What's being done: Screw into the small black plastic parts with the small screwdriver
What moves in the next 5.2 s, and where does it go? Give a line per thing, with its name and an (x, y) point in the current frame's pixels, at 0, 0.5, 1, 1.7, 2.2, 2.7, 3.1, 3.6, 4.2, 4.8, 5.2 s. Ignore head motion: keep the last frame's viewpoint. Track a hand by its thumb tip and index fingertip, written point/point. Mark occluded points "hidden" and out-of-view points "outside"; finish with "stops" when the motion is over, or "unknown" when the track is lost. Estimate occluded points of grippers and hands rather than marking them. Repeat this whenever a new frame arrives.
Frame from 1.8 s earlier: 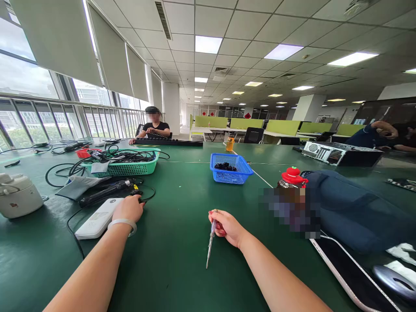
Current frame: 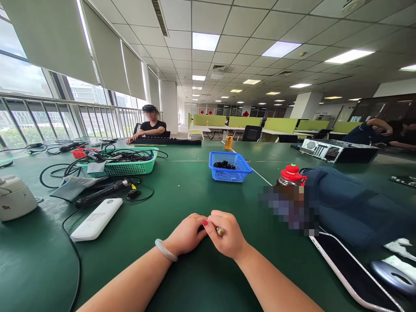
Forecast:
small clear-handled screwdriver: (218, 230) (225, 217) (220, 223) (217, 221) (211, 227) (202, 239) (202, 240) (198, 241) (201, 243) (207, 238) (203, 245)
black plastic part body: (202, 229) (205, 227) (203, 226) (199, 220) stops
right hand: (205, 220)/(218, 237) (224, 200)/(228, 220) (218, 212)/(219, 229) (214, 212)/(214, 224) (204, 224)/(208, 233) (192, 246)/(200, 251) (196, 242)/(199, 244) (191, 246)/(199, 248) (193, 245)/(198, 250) (204, 236)/(204, 242) (199, 243)/(199, 248)

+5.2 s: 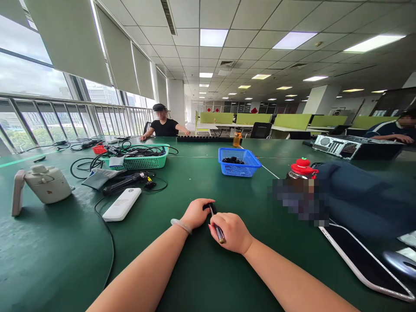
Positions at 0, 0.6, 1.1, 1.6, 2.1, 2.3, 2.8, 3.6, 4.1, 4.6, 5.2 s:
small clear-handled screwdriver: (217, 226) (218, 219) (214, 222) (209, 224) (207, 225) (208, 224) (209, 221) (210, 216) (229, 203) (213, 228) (212, 229)
right hand: (213, 224)/(214, 228) (214, 220)/(213, 221) (210, 225)/(210, 226) (202, 242)/(206, 233) (207, 239)/(204, 236) (209, 234)/(205, 232) (209, 235)/(204, 236) (211, 230)/(202, 229) (233, 203)/(231, 199) (210, 232)/(207, 232) (209, 235)/(209, 238)

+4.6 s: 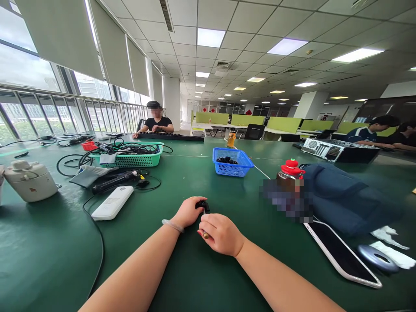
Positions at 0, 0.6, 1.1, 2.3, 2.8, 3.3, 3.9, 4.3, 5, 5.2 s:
small clear-handled screwdriver: (205, 226) (204, 227) (204, 225) (206, 215) (231, 199) (218, 203) (212, 193) (216, 196) (213, 196) (210, 195)
right hand: (202, 230)/(200, 230) (201, 233)/(201, 235) (201, 232)/(202, 234) (205, 225)/(197, 225) (235, 192)/(233, 197) (216, 196)/(219, 198) (212, 194)/(207, 185) (216, 192)/(215, 188) (216, 194)/(209, 189) (210, 197)/(206, 190)

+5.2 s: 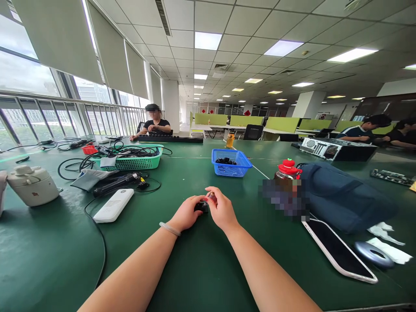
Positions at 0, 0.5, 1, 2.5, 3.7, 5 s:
small clear-handled screwdriver: (209, 196) (220, 191) (227, 193) (220, 200) stops
left hand: (200, 212)/(208, 199) (190, 203)/(199, 194) (190, 209)/(195, 204) (175, 206)/(181, 195) (150, 197)/(150, 193) (147, 188)/(146, 186)
right hand: (209, 197)/(205, 191) (221, 189)/(220, 191) (230, 188)/(229, 191) (232, 188)/(231, 195) stops

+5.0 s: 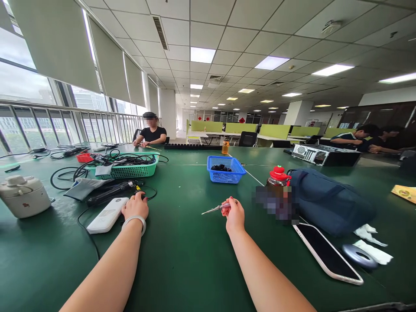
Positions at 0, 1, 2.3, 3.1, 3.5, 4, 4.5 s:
left hand: (143, 196)/(142, 193) (139, 206)/(142, 197) (143, 206)/(146, 195) (138, 200)/(141, 196) (139, 202)/(145, 196) (139, 206)/(148, 197) (141, 203)/(147, 198)

